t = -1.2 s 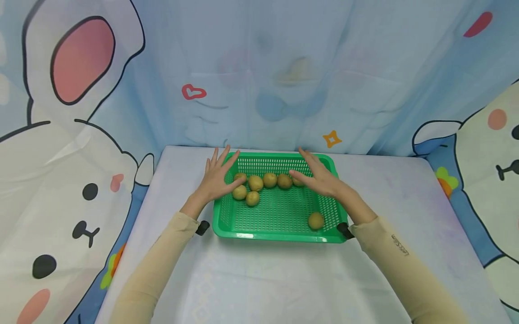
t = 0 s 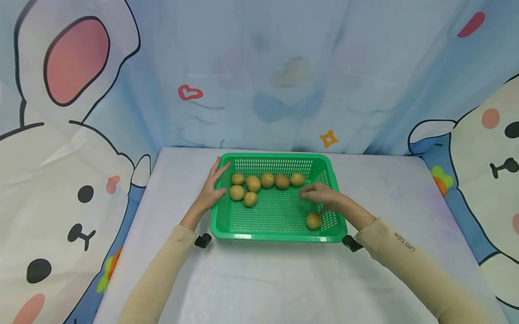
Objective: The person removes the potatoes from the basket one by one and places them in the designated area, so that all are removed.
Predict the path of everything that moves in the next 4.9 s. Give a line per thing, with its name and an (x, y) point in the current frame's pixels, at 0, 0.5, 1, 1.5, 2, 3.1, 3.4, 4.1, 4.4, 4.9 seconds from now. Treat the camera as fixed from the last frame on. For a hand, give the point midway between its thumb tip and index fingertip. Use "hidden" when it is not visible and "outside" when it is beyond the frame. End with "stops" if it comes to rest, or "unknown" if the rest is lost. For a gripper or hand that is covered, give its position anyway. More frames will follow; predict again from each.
round yellow-brown potato: (313, 221) (310, 224) (301, 226) (302, 207) (325, 172) (345, 187) (350, 188) stops
right hand: (313, 193) (314, 204) (309, 217) (313, 196) (338, 165) (360, 180) (363, 175) (334, 152) (318, 159) (316, 167)

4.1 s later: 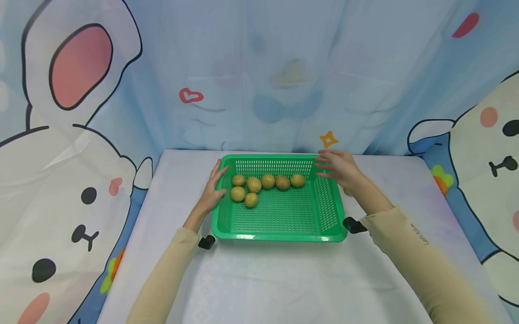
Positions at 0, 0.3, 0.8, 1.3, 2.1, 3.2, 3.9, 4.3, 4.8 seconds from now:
small pale yellow potato: (298, 180) (298, 180) (298, 180) (296, 180) (295, 180) (349, 165) (366, 189) (364, 195) (363, 195)
right hand: (333, 152) (318, 160) (316, 167) (313, 176) (313, 172) (366, 159) (381, 183) (380, 188) (384, 172)

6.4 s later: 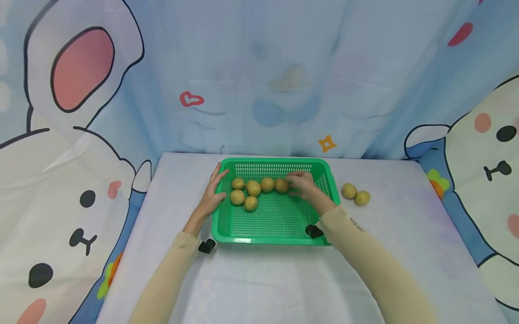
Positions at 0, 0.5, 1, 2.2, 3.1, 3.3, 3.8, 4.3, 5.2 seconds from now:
darker brown potato: (281, 185) (281, 186) (282, 186) (348, 165) (365, 197) (365, 200) (369, 207) (364, 197) (359, 207)
right hand: (300, 177) (298, 180) (300, 179) (363, 161) (379, 193) (379, 195) (381, 204) (376, 193) (376, 203)

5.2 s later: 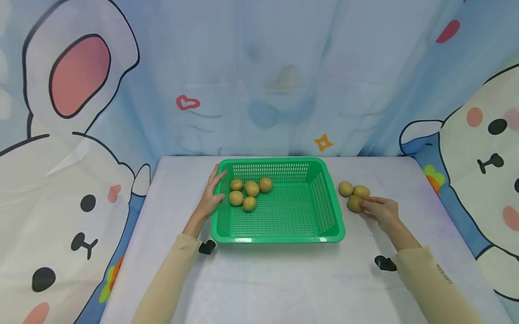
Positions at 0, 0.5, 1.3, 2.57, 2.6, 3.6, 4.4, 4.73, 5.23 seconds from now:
round golden potato: (265, 184) (265, 184) (265, 184) (266, 183) (266, 182) (327, 168) (365, 201) (371, 202) (374, 211)
right hand: (372, 200) (374, 168) (303, 160) (284, 175) (283, 174) (346, 160) (382, 192) (388, 194) (390, 202)

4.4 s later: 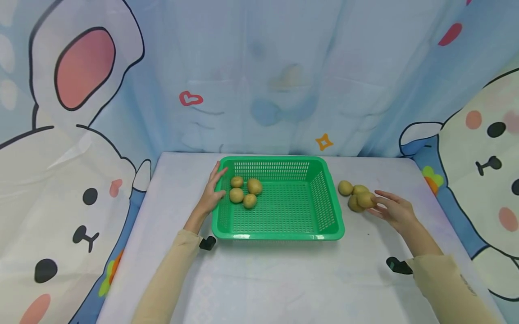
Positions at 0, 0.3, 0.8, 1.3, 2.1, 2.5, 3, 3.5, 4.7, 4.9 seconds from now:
round golden potato: (366, 200) (372, 201) (374, 210) (378, 209) stops
large yellow potato: (255, 186) (255, 186) (255, 186) (255, 186) (255, 186) (255, 186) (255, 186) (252, 185) (277, 170) (292, 165)
right hand: (382, 192) (388, 194) (389, 202) unknown

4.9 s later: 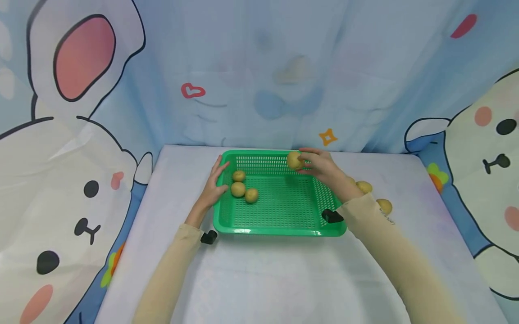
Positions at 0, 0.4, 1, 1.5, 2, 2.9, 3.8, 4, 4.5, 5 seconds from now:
large yellow potato: (295, 161) (330, 164) (359, 192) (362, 211) (360, 216) (364, 216) stops
right hand: (312, 153) (345, 156) (372, 185) (375, 201) (372, 207) (376, 170) (310, 152) (290, 155) (269, 174) (265, 181)

